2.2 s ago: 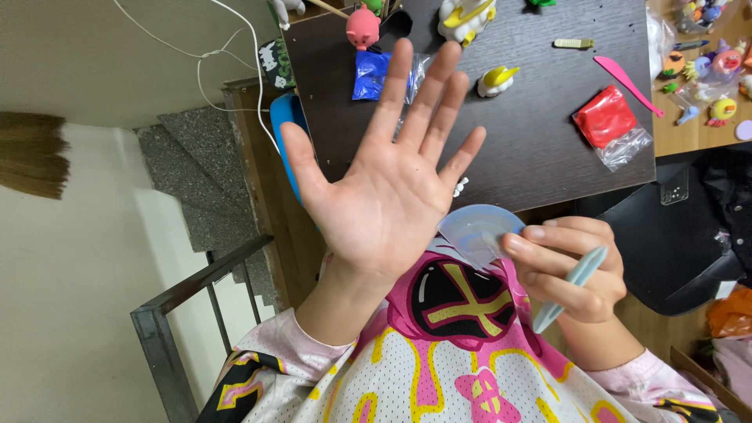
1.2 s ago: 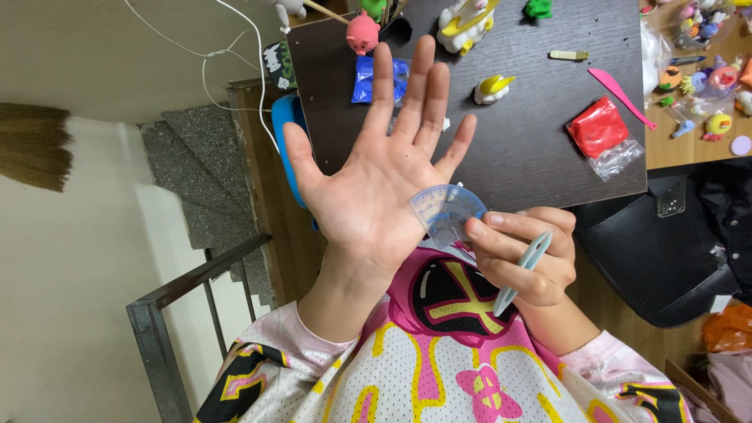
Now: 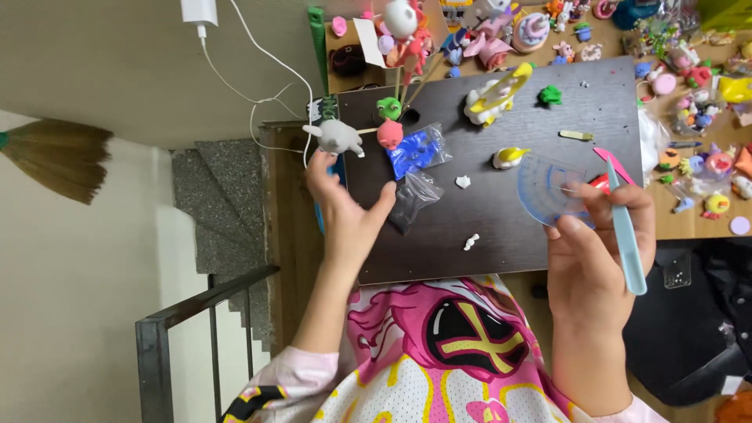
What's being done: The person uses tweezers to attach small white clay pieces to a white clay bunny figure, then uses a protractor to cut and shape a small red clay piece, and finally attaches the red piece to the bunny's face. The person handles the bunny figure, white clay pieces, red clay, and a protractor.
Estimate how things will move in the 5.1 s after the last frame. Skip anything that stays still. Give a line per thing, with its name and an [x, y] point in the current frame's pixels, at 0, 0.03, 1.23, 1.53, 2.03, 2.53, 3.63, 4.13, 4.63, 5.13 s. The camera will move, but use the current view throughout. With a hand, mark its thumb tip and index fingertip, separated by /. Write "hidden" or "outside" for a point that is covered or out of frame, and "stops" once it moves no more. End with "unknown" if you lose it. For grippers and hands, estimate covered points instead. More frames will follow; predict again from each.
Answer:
clear blue protractor piece: [552, 190] [552, 189] [530, 230] [525, 229] [453, 242] [413, 263] [445, 260] [592, 254] [530, 245] [512, 213]
light blue tweezers: [625, 235] [625, 234] [603, 230] [658, 284] [505, 283] [453, 293] [562, 288] outside [648, 284] [557, 243]
left hand: [390, 187]/[334, 154] [390, 182]/[333, 148] [518, 271]/[531, 176] [520, 259]/[532, 198] [450, 259]/[455, 215] [409, 280]/[405, 249] [436, 278]/[436, 237] [568, 289]/[582, 233] [518, 263]/[535, 228] [481, 243]/[467, 192]
right hand: [565, 223]/[613, 200] [564, 222]/[611, 199] [561, 263]/[569, 190] [579, 246]/[667, 214] [474, 267]/[474, 269] [435, 287]/[427, 282] [515, 286]/[535, 283] [719, 315]/outside [594, 244]/[626, 247] [530, 214]/[560, 221]

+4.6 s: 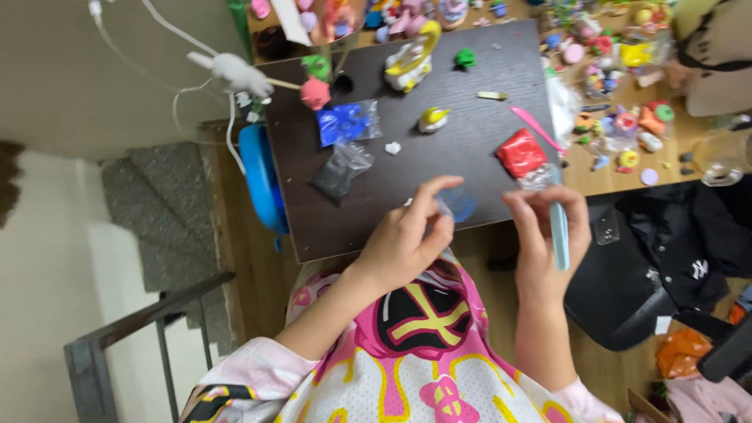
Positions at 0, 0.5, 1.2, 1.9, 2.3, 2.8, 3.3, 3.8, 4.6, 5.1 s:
clear blue protractor piece: [456, 203] [442, 179] [450, 176] stops
light blue tweezers: [559, 226] [482, 201] [433, 233] [399, 232] [516, 217] [618, 285] outside outside [727, 247] outside
bag of black clay: [341, 170] [341, 170] [374, 211] [369, 220] [351, 178] [337, 188] stops
left hand: [444, 219]/[455, 183] [412, 207]/[391, 157] [388, 220]/[367, 189] [372, 230]/[370, 205] [352, 193]/[343, 162] [553, 326]/[566, 326] outside outside [641, 306]/[637, 294] [478, 156]/[498, 130]
right hand: [512, 196]/[539, 195] [457, 177]/[483, 179] [409, 202]/[389, 204] [380, 234]/[387, 220] [469, 207]/[455, 199] [544, 275]/[532, 268] [677, 421]/[659, 408] outside [630, 233]/[604, 220] [706, 74]/[696, 41]

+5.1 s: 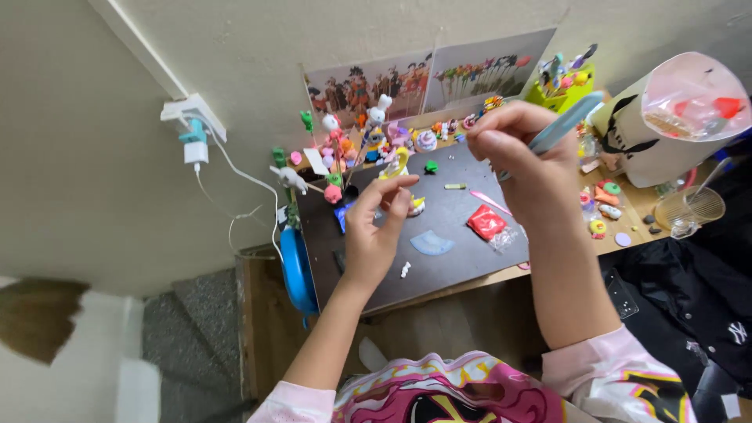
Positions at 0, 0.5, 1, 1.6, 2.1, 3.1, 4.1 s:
clear blue protractor piece: [431, 243] [431, 243] [431, 243] [431, 243] [431, 243] [431, 243] [467, 280]
light blue tweezers: [557, 130] [492, 208] [446, 231] [412, 254] [388, 267] [465, 292] [498, 279]
bag of black clay: [340, 260] [340, 260] [340, 260] [374, 261] [369, 258] [356, 254] [356, 254]
left hand: [408, 192]/[417, 180] [397, 224]/[411, 200] [395, 236]/[398, 209] [383, 272]/[372, 241] [374, 277]/[372, 262] [427, 258]/[431, 239] [451, 274]/[454, 282]
right hand: [481, 137]/[478, 127] [440, 202]/[446, 161] [401, 213]/[421, 177] [391, 256]/[389, 225] [373, 279]/[377, 247] [468, 275]/[457, 264] [461, 293]/[458, 266]

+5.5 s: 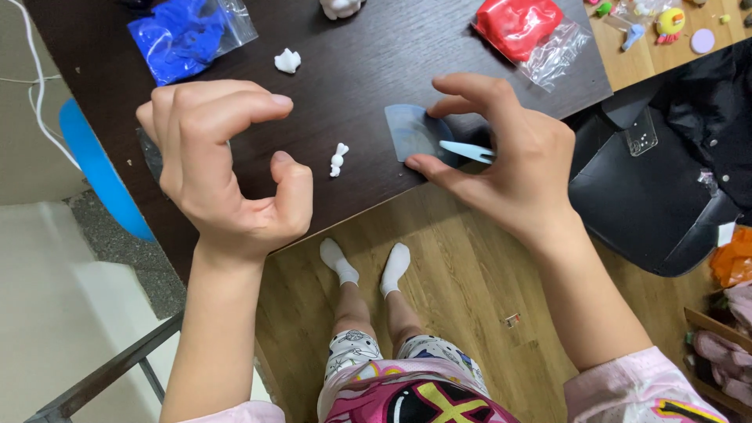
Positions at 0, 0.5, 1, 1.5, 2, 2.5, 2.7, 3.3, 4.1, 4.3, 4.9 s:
clear blue protractor piece: [419, 134] [421, 134] [415, 131] [403, 131] [398, 130] [387, 123] [424, 139] [420, 136] [432, 137] [432, 137] [508, 105]
light blue tweezers: [468, 152] [470, 151] [461, 149] [449, 147] [440, 147] [422, 136] [467, 157] [461, 152] [483, 236] [478, 236] [667, 146]
left hand: [273, 148]/[275, 112] [275, 149]/[277, 114] [277, 143]/[276, 108] [275, 144]/[277, 106] [272, 144]/[274, 108] [275, 147]/[277, 111] [278, 151]/[282, 112] [280, 153]/[290, 114] [286, 152]/[299, 116] [289, 149]/[297, 114] [301, 145]/[305, 106]
right hand: [408, 151]/[447, 83] [414, 151]/[453, 77] [406, 148]/[449, 75] [401, 153]/[449, 63] [397, 157]/[441, 55] [384, 151]/[425, 43] [411, 161]/[465, 64] [410, 157]/[465, 60] [444, 187]/[450, 170] [462, 174]/[443, 171] [579, 126]/[559, 95]

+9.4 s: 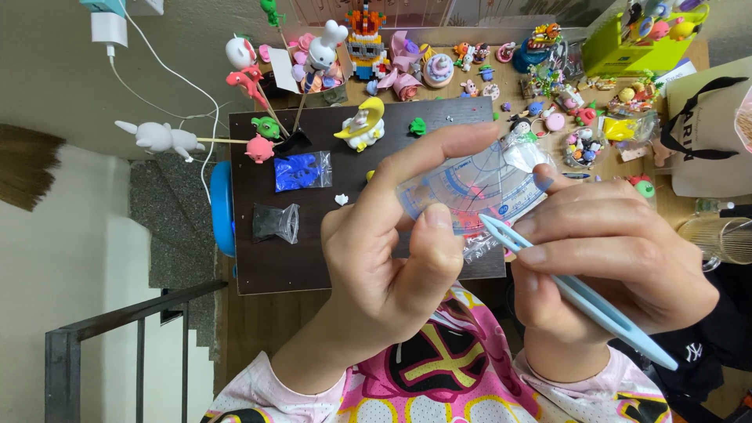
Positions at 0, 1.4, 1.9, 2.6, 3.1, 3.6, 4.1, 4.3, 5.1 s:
clear blue protractor piece: [470, 188] [471, 164] [485, 180] [427, 226] [413, 228] stops
light blue tweezers: [577, 290] [581, 258] [618, 258] [654, 267] [626, 268] [593, 278] [587, 277] [587, 272] [561, 247]
left hand: [439, 208]/[476, 145] [449, 181]/[473, 113] [457, 199]/[489, 128] [422, 235]/[426, 196] [402, 227]/[396, 209] [507, 304]/[501, 281] [498, 283]/[498, 283] [445, 305]/[447, 275] [417, 244]/[384, 205]
right hand: [529, 274]/[536, 254] [536, 234]/[543, 223] [579, 234]/[587, 226] [640, 268]/[633, 245] [613, 273]/[608, 253] [586, 288]/[580, 265] [572, 287]/[571, 261] [574, 280]/[571, 254] [538, 242]/[543, 225]

